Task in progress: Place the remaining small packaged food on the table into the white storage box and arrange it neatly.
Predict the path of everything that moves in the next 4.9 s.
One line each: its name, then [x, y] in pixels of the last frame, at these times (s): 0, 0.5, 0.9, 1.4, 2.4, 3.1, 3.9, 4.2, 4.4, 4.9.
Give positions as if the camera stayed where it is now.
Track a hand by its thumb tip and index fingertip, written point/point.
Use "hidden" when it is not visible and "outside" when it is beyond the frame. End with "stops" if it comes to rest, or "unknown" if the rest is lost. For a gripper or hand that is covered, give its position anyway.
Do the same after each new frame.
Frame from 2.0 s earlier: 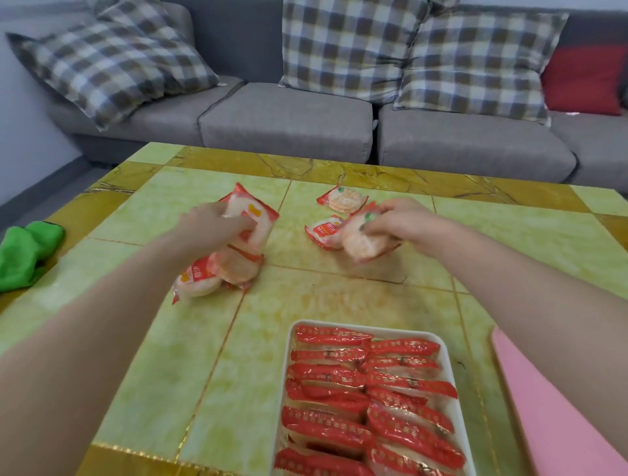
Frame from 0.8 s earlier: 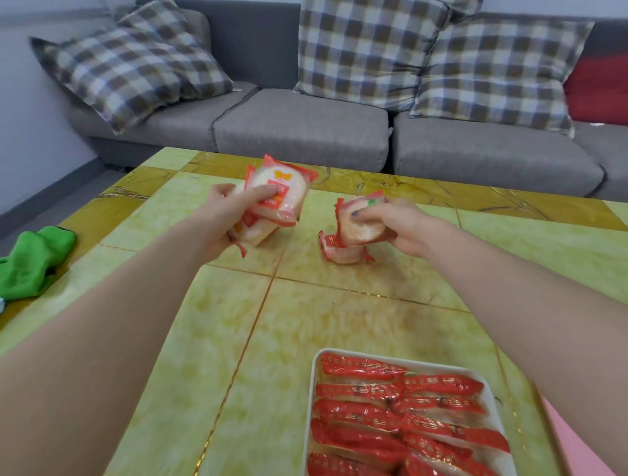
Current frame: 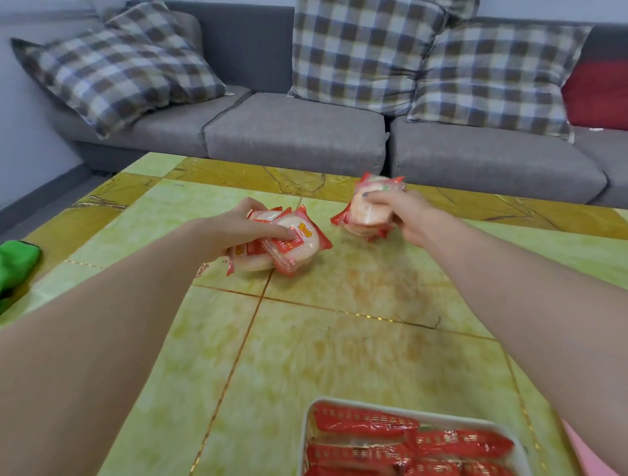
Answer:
red-edged rice cracker packet: [371, 204] [362, 220] [427, 231] hidden outside outside outside outside outside hidden
red-edged rice cracker packet: [365, 226] hidden hidden hidden hidden hidden [558, 471] outside stops
red-edged rice cracker packet: [378, 188] [358, 202] [404, 200] outside [595, 438] [591, 424] [534, 401] [587, 474] stops
red-edged rice cracker packet: [296, 240] [330, 254] [364, 263] hidden outside outside stops
red-edged rice cracker packet: [250, 255] [293, 273] [308, 298] hidden outside outside outside outside outside outside
red-edged rice cracker packet: [266, 218] [302, 231] [333, 233] outside outside [435, 454] [428, 465] [427, 461] outside [355, 429]
left hand: [298, 237]/[272, 216] [332, 251]/[304, 230] [363, 261]/[323, 240] unknown
right hand: [358, 198]/[370, 197] [345, 229]/[353, 226] [384, 227]/[384, 220] unknown

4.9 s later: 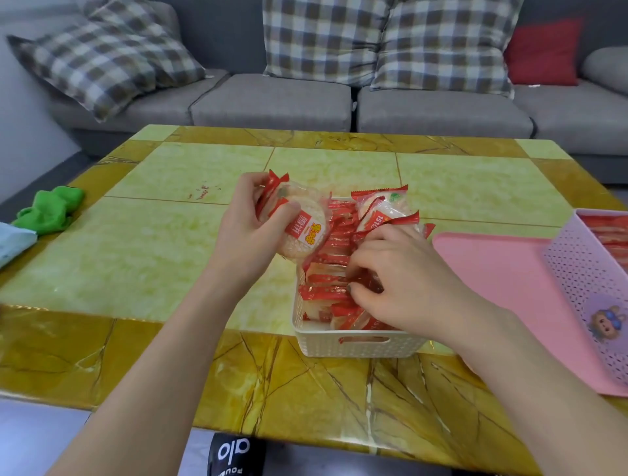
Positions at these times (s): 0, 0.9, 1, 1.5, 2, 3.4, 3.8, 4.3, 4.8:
red-edged rice cracker packet: [400, 229] [400, 229] [400, 229] [400, 229] [400, 229] [400, 229] [388, 285] [401, 288] [381, 303]
red-edged rice cracker packet: [361, 317] [361, 317] [361, 317] [361, 317] [366, 321] [317, 322] stops
red-edged rice cracker packet: [329, 296] [318, 293] [316, 293] [325, 306] [325, 306] [325, 306] [325, 306] [325, 306] hidden
red-edged rice cracker packet: [300, 229] [302, 233] [301, 232] [306, 237] [317, 255] [311, 248] [321, 250] [328, 260] [334, 265]
red-edged rice cracker packet: [285, 196] [280, 203] [278, 201] [283, 207] [300, 221] [298, 214] [308, 217] [312, 228] [307, 231]
left hand: [294, 201]/[280, 177] [300, 206]/[283, 180] [298, 204]/[281, 179] [304, 210]/[289, 183] [316, 226]/[302, 194] [311, 219]/[298, 190] [322, 224]/[307, 192] [328, 222]/[304, 177] [360, 291]/[355, 239]
right hand: [346, 281]/[348, 279] [327, 288]/[328, 282] [329, 285]/[330, 281] [374, 270]/[362, 267] [371, 304]/[364, 307] [334, 305]/[339, 308] [391, 257]/[385, 244] [401, 267]/[395, 247] [406, 287]/[386, 266]

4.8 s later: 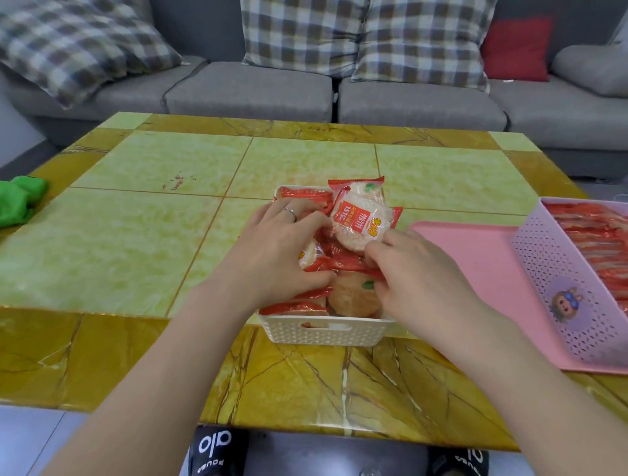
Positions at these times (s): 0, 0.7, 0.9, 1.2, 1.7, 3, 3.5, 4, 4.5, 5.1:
red-edged rice cracker packet: [362, 221] [377, 209] [403, 200] [372, 281] [351, 290] [357, 294] [357, 294] hidden hidden hidden
red-edged rice cracker packet: [359, 190] [359, 190] [359, 190] [359, 190] [359, 190] [359, 190] [388, 182] [364, 290] [355, 295] [353, 303]
red-edged rice cracker packet: [310, 253] hidden hidden hidden hidden hidden hidden hidden [308, 252] [298, 258]
left hand: [335, 279]/[330, 228] [372, 285]/[333, 216] [371, 296]/[334, 218] [337, 277]/[324, 222] [337, 289]/[331, 224] [347, 293]/[333, 232] [344, 292]/[332, 233] [345, 304]/[338, 226] [323, 268]/[335, 207] [300, 242]/[305, 188]
right hand: [380, 274]/[361, 253] [380, 216]/[386, 181] [407, 194]/[423, 160] [371, 279]/[359, 242] [348, 292]/[341, 259] [378, 182]/[389, 161] [401, 203]/[417, 142] [368, 277]/[335, 259] [363, 290]/[322, 277] [364, 292]/[342, 298]

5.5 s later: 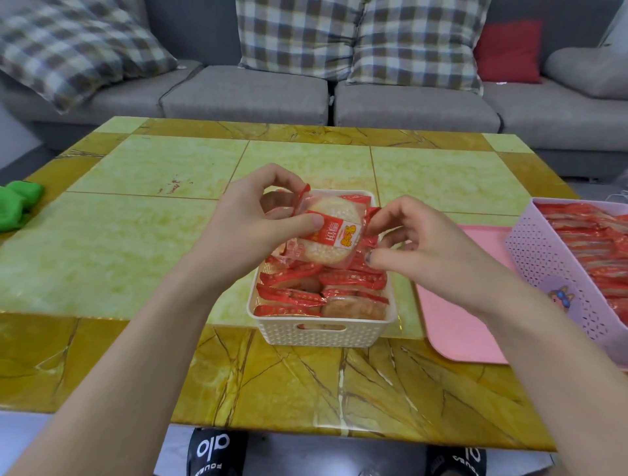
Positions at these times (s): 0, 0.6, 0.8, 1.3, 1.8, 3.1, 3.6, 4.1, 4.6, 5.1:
red-edged rice cracker packet: [331, 232] [380, 250] [383, 249] [366, 287] [353, 298] [340, 300] [354, 305] [354, 305] [354, 305] hidden
red-edged rice cracker packet: [264, 224] [264, 224] [264, 224] [264, 224] [264, 224] [286, 232] [291, 214] [286, 225] [281, 228] [282, 268]
left hand: [322, 223]/[305, 198] [347, 303]/[333, 272] [359, 312]/[351, 273] [360, 310]/[345, 282] [330, 286]/[333, 283] [280, 214]/[275, 186] [288, 207]/[279, 181] [270, 227]/[255, 210] [287, 276]/[292, 273] [280, 272]/[272, 269]
right hand: [363, 254]/[371, 226] [393, 268]/[381, 211] [394, 260]/[387, 230] [378, 295]/[367, 290] [377, 298]/[351, 292] [332, 338]/[326, 283] [326, 235]/[335, 183] [316, 220]/[308, 196] [318, 232]/[312, 203] [323, 258]/[289, 246]

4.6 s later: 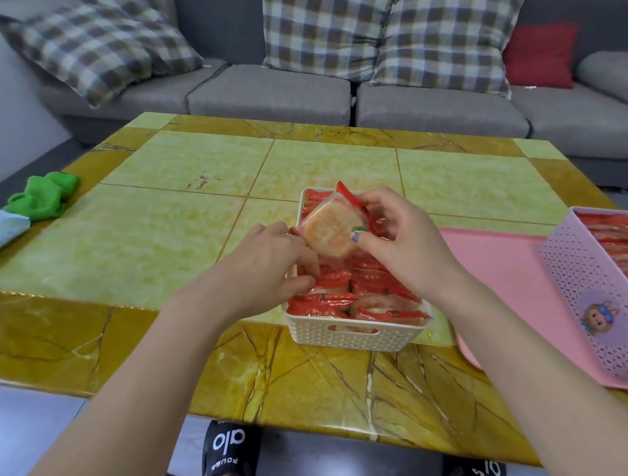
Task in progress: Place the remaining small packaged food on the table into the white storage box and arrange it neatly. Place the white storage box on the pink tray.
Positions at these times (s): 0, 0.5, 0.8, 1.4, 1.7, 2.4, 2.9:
white storage box: [356, 280] [356, 280] [356, 280] [353, 275] [362, 268] [519, 277] [525, 288]
red-edged rice cracker packet: [333, 227] [328, 266] [319, 262] hidden hidden hidden hidden
left hand: [319, 275]/[323, 273] [314, 271]/[306, 268] [309, 259]/[303, 248] [309, 228]/[295, 237] [306, 224]/[300, 242] [464, 230]/[457, 249] [484, 245]/[472, 261]
right hand: [353, 233]/[349, 203] [356, 259]/[321, 246] [316, 274]/[316, 249] [357, 244]/[379, 202] [398, 232]/[399, 216] [569, 239]/[574, 266] [561, 256]/[589, 249]

